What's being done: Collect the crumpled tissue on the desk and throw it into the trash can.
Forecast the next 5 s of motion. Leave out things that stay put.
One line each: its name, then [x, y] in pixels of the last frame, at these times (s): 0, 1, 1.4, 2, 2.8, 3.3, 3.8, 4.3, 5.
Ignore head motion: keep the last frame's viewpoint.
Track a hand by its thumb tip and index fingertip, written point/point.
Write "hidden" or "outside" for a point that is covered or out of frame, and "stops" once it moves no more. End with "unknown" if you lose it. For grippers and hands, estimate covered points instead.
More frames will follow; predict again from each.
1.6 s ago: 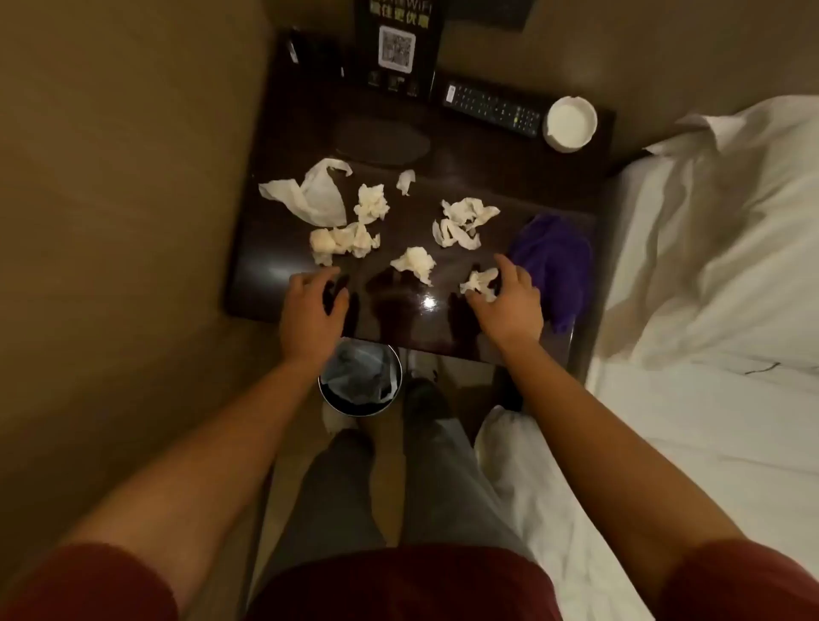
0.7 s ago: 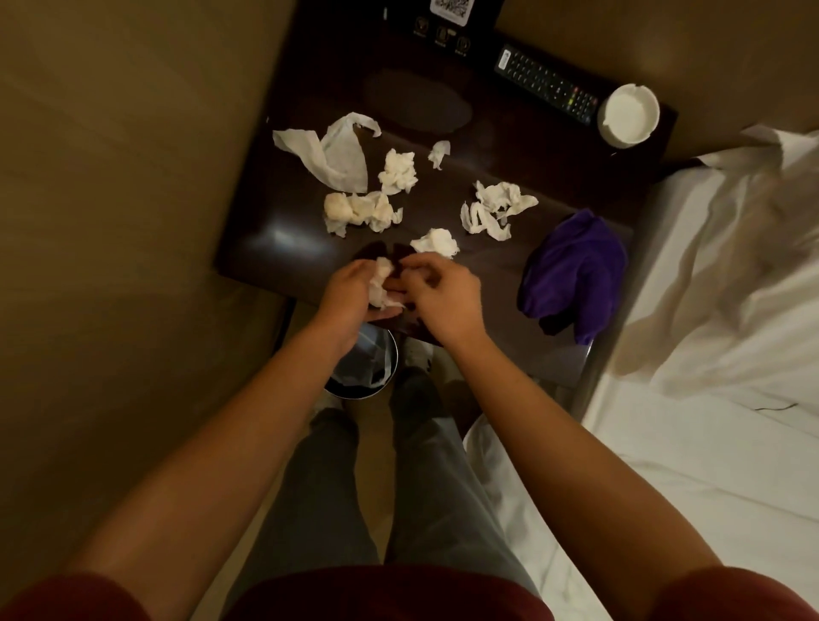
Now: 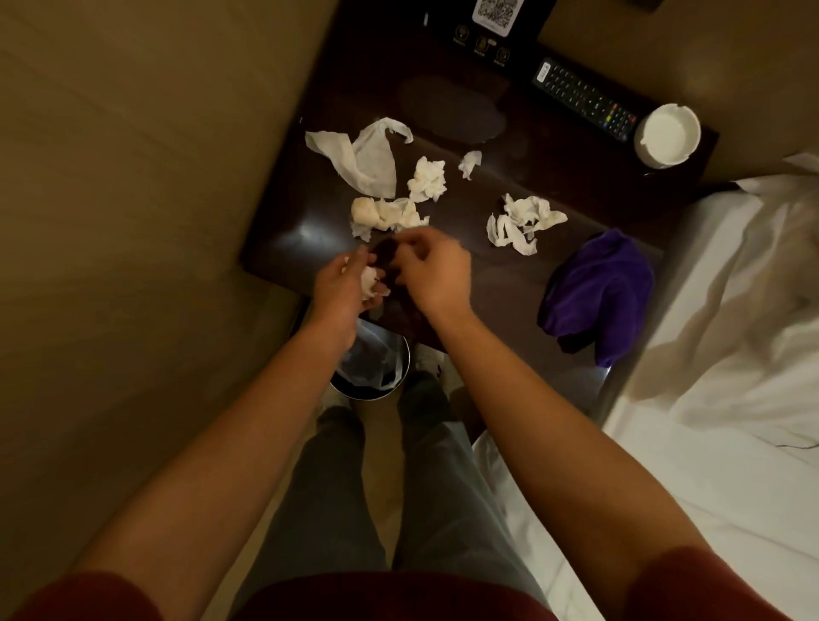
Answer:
crumpled cream tissue: [388, 215] [316, 271] [304, 275] hidden hidden hidden hidden hidden hidden
large loose white tissue: [362, 159] [361, 153] [346, 188] [344, 256] [371, 255] hidden hidden hidden hidden
crumpled white tissue: [427, 179] [427, 179] [427, 179] [427, 179] [388, 229] [408, 264] [407, 273] [391, 303] [354, 380]
small white tissue scrap: [470, 163] [470, 163] [470, 163] [470, 163] [403, 208] hidden hidden hidden hidden
ragged crumpled white tissue: [523, 223] [523, 223] [523, 223] [523, 223] [523, 223] [523, 223] [506, 224] [455, 293] [371, 375]
left hand: [362, 249]/[376, 258] [302, 235]/[309, 248] [278, 239]/[295, 250] [344, 235]/[342, 236] [377, 221]/[376, 210] [416, 245]/[414, 238] [415, 255]/[414, 243] [395, 290]/[393, 280] [356, 366]/[355, 364]
right hand: [403, 248]/[398, 238] [355, 206]/[362, 182] [343, 213]/[349, 201] [421, 197]/[436, 182] [405, 231]/[406, 208] [485, 228]/[499, 201] [501, 236]/[515, 212] [464, 286]/[454, 280] [371, 371]/[374, 367]

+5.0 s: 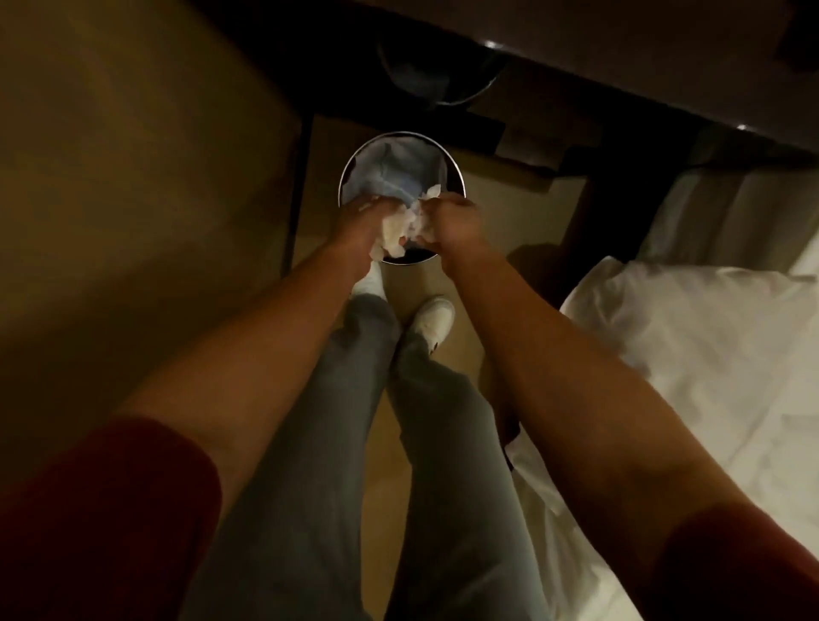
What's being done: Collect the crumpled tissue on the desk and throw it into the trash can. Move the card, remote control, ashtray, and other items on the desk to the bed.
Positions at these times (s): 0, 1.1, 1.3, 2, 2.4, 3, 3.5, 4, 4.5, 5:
left hand: [398, 202]/[394, 202] [389, 195]/[394, 190] [393, 196]/[400, 189] outside unknown
right hand: [423, 207]/[424, 205] [425, 198]/[427, 193] [433, 197]/[434, 189] outside unknown

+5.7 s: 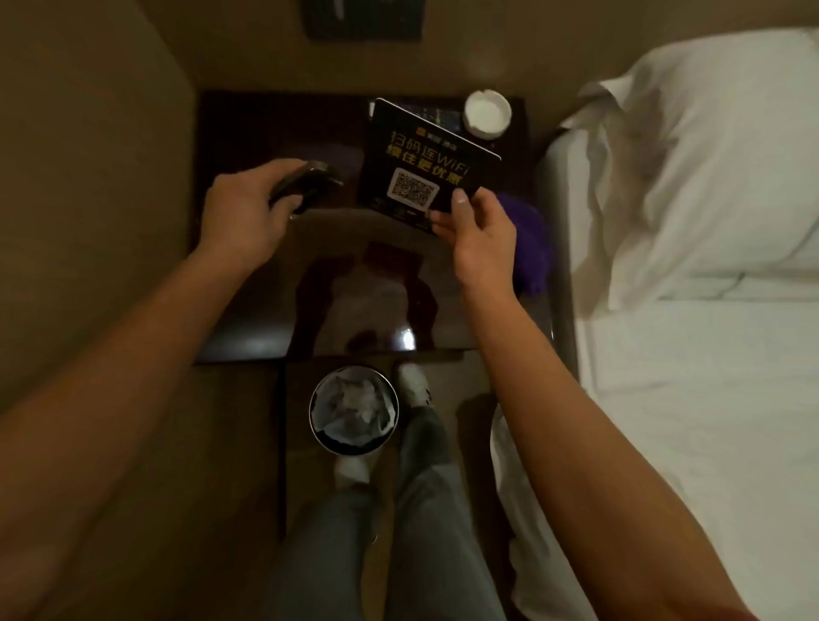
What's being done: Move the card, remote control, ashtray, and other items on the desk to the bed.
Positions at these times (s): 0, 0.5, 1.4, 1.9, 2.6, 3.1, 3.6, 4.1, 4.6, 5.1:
black WiFi QR code card: [421, 172] [645, 401] outside outside outside outside stops
small clear acrylic holder: [307, 183] [505, 344] [736, 558] [686, 547] [667, 543] [666, 532] stops
left hand: [293, 198]/[301, 160] [498, 360]/[522, 332] [770, 574]/[777, 568] [716, 555]/[724, 564] [692, 557]/[703, 551] [709, 582]/[733, 567] [747, 571]/[759, 560] [764, 504]/[756, 463] [524, 279]/[522, 238] [432, 162]/[423, 123]
right hand: [455, 199]/[451, 199] [679, 437]/[670, 433] outside outside outside outside outside outside [660, 348]/[712, 310] [530, 188]/[584, 121]

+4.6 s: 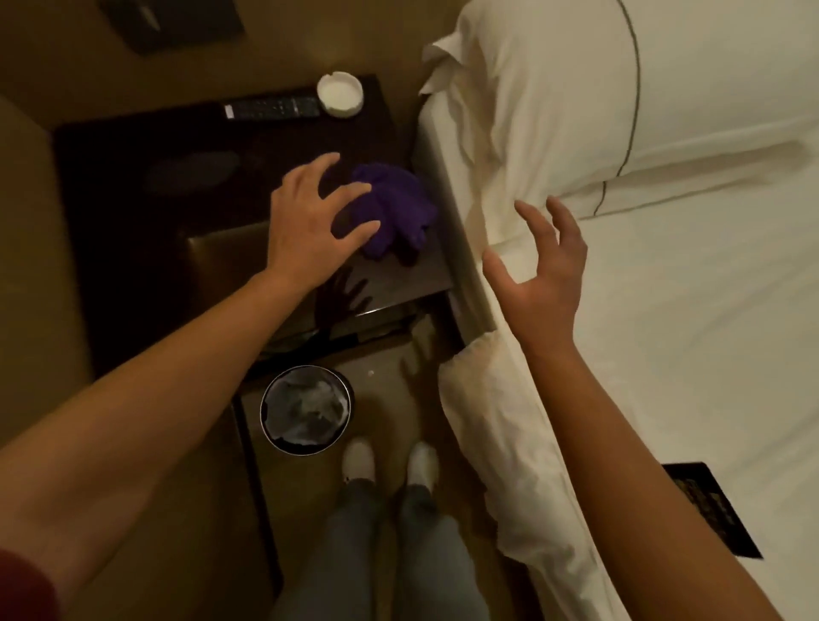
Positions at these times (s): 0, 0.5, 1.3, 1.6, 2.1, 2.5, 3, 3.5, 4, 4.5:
black remote control: [273, 109] [273, 109] [287, 109] [290, 111] [286, 97] [322, 127] [382, 268] [484, 374] [576, 489] [674, 605]
white round ashtray: [340, 93] [340, 93] [338, 90] [337, 93] [353, 76] [392, 122] [453, 281] [547, 430] [669, 592] outside
left hand: [373, 223]/[363, 188] [279, 142]/[262, 109] [282, 125]/[276, 88] [277, 121]/[271, 86] [275, 108]/[266, 73] [308, 144]/[300, 106] [362, 288]/[367, 251] [466, 390]/[483, 357] [571, 512]/[594, 484] outside/[711, 614]
right hand: [489, 249]/[520, 205] [367, 144]/[395, 74] [328, 111]/[336, 67] [333, 117]/[332, 69] [340, 99]/[352, 53] [372, 141]/[395, 100] [426, 296]/[462, 257] [518, 434]/[561, 406] [639, 586]/[680, 567] outside

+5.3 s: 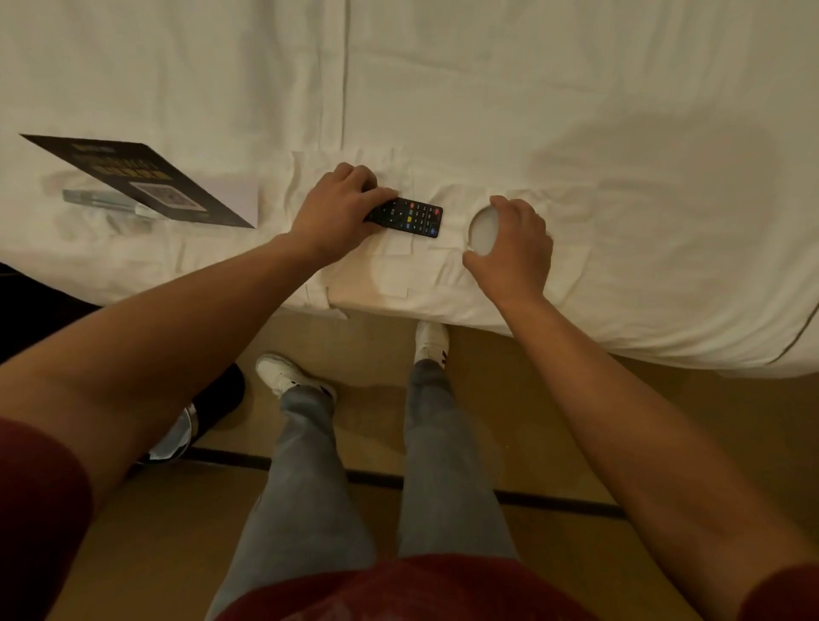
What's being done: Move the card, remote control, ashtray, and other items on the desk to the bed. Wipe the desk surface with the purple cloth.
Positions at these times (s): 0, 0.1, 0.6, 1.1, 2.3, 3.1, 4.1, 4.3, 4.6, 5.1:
left hand: [378, 224]/[389, 190] [379, 223]/[389, 190] [382, 222]/[381, 186] [187, 108]/[176, 66] outside outside outside outside outside outside
right hand: [467, 252]/[498, 199] [465, 252]/[496, 200] [455, 224]/[496, 181] [240, 64]/outside outside outside outside outside outside outside

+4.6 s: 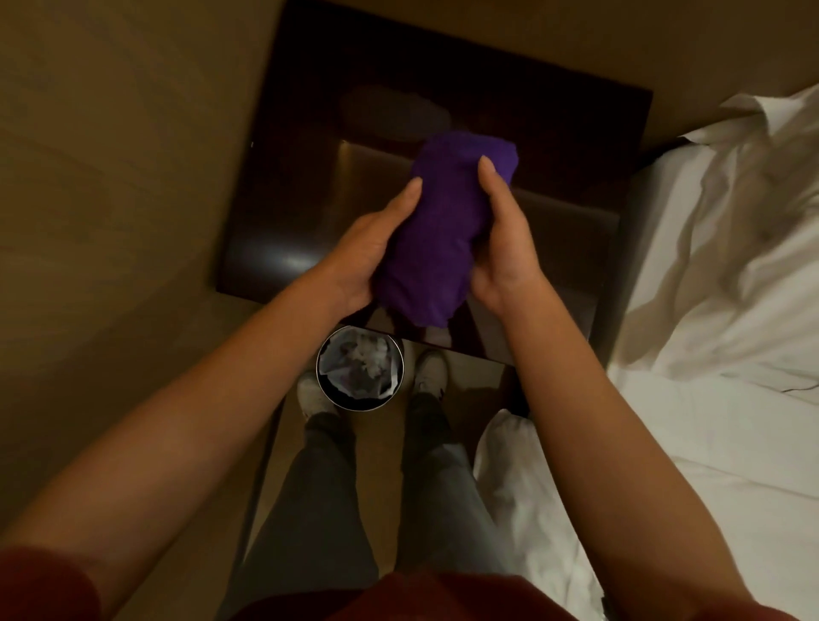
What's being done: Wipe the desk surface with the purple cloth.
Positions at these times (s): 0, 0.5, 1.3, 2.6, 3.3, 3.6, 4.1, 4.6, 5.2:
purple cloth: [444, 228] [506, 255] [531, 202] [412, 163] [352, 91] [401, 192] [370, 82] [369, 250] [556, 174]
left hand: [422, 193]/[442, 207] [488, 228]/[492, 225] [350, 212]/[341, 189] [313, 211]/[280, 175] [314, 205]/[273, 175] [312, 202]/[271, 174] [300, 244]/[266, 210] [293, 233]/[257, 207] [334, 212]/[300, 187]
right hand: [470, 174]/[440, 181] [550, 233]/[498, 229] [486, 214]/[516, 183] [385, 179]/[388, 134] [313, 106]/[326, 65] [373, 209]/[379, 163] [333, 84]/[352, 41] [344, 263]/[340, 224] [537, 165]/[560, 135]

